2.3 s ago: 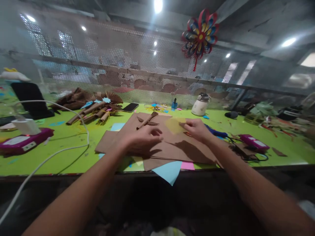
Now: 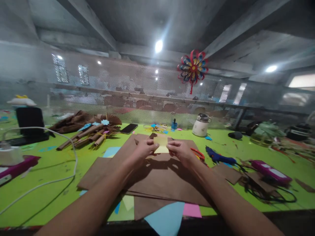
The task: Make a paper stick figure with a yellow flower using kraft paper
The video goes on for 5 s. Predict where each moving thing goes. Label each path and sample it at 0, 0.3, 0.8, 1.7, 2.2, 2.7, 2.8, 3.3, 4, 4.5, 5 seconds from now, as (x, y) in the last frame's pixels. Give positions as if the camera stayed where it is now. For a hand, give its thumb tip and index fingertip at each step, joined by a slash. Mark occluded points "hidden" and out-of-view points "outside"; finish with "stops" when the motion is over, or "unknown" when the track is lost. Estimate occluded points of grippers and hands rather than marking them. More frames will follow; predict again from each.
small yellow paper: (162, 144) (165, 150) (165, 151) (164, 150) (163, 153) (163, 152) (163, 152) (164, 154) (165, 155) (164, 149) (158, 148)
left hand: (162, 146)/(160, 149) (164, 150)/(165, 148) (160, 143)/(166, 144) (165, 150)/(161, 153) (165, 150)/(161, 154) (165, 150)/(163, 155) (165, 150)/(162, 155) (167, 150)/(165, 156) (163, 154)/(161, 158) (162, 149)/(160, 154) (159, 147)/(156, 151)
right hand: (166, 147)/(167, 149) (169, 149)/(168, 145) (171, 149)/(169, 148) (166, 150)/(169, 154) (166, 151)/(168, 155) (166, 151)/(168, 154) (166, 151)/(168, 154) (166, 150)/(166, 152) (169, 147)/(171, 150) (163, 152)/(167, 157) (166, 150)/(164, 141)

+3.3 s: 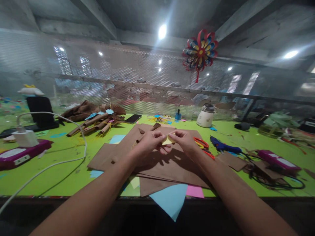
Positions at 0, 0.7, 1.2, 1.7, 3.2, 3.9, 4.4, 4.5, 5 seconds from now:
small yellow paper: (167, 140) (168, 141) (167, 135) (161, 134) (162, 134) (165, 138) stops
left hand: (170, 136)/(168, 141) (166, 139)/(164, 144) (165, 136)/(163, 140) (162, 133)/(159, 137) (162, 136)/(160, 134) (171, 141)/(170, 142) (169, 140)/(169, 139) (168, 141)/(168, 139) (166, 142)/(166, 138)
right hand: (169, 135)/(169, 139) (172, 134)/(174, 137) (166, 137)/(170, 143) (169, 137)/(167, 128) (168, 140)/(166, 137) (169, 140)/(170, 141) (168, 141)/(168, 141) (168, 142)/(168, 140) (168, 144)/(168, 141)

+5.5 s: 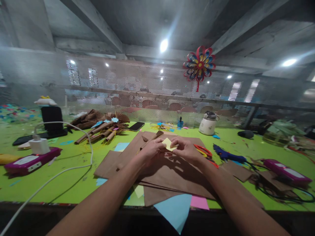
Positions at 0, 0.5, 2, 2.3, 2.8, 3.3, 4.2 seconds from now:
left hand: (170, 148)/(169, 145) (169, 144)/(166, 146) (171, 148)/(170, 145) (173, 147)/(171, 149) (175, 149)/(174, 149) (175, 150)/(173, 151) (176, 151)/(176, 154)

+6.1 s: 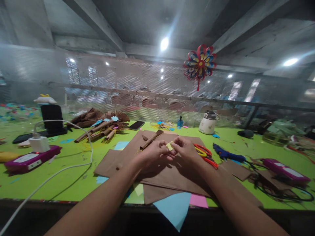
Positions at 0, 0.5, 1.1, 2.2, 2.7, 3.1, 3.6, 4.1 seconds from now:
left hand: (173, 151)/(172, 149) (174, 148)/(174, 152) (173, 148)/(169, 151) (172, 147)/(172, 150) (171, 150)/(166, 151) (170, 146)/(166, 149) (168, 148)/(165, 148) (168, 144)/(165, 146)

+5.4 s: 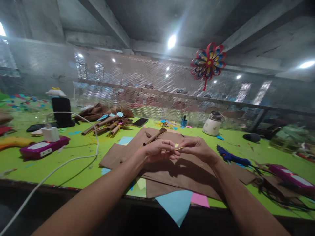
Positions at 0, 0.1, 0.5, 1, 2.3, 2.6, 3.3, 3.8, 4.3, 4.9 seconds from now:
small yellow paper: (178, 147) (177, 147) (177, 147) (177, 147) (175, 146) (176, 146) (175, 144) (176, 147) (176, 146) (175, 140)
left hand: (176, 150)/(175, 149) (176, 150)/(175, 149) (178, 151)/(178, 151) (179, 151)/(177, 151) (178, 149)/(175, 151) (179, 149)/(175, 152) (176, 149)/(174, 152) (178, 149)/(174, 151) (176, 148)/(172, 150) (176, 144)/(172, 146)
right hand: (181, 152)/(178, 150) (181, 152)/(178, 150) (179, 146)/(181, 150) (177, 144)/(180, 148) (175, 147)/(178, 153) (174, 146)/(179, 153) (175, 143)/(178, 151) (175, 142)/(177, 149) stops

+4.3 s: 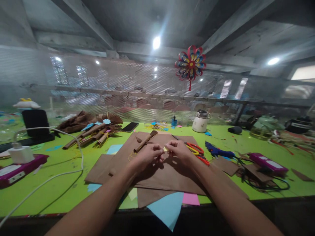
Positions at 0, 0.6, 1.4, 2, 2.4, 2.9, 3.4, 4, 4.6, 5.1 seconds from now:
small yellow paper: (166, 149) (165, 144) (164, 146) (162, 145) (163, 147) (163, 145) (160, 140) (156, 135) (148, 126) (151, 129)
scissors with red and yellow handles: (193, 149) (193, 149) (193, 149) (193, 149) (193, 149) (193, 149) (193, 149) (185, 148) (160, 144) (141, 157)
left hand: (166, 151)/(163, 154) (165, 148)/(162, 150) (165, 148)/(161, 152) (162, 145)/(162, 150) (165, 147)/(164, 152) (164, 147)/(162, 150) (160, 144)/(158, 146) (158, 138)/(155, 141) (148, 128)/(148, 131) (152, 131)/(151, 133)
right hand: (164, 146)/(167, 152) (163, 145)/(167, 152) (163, 146)/(166, 152) (164, 145)/(166, 150) (166, 142)/(168, 149) (166, 142)/(169, 148) (183, 142)/(185, 143) (186, 148)/(186, 147) (167, 139)/(166, 140) (148, 162)/(146, 151)

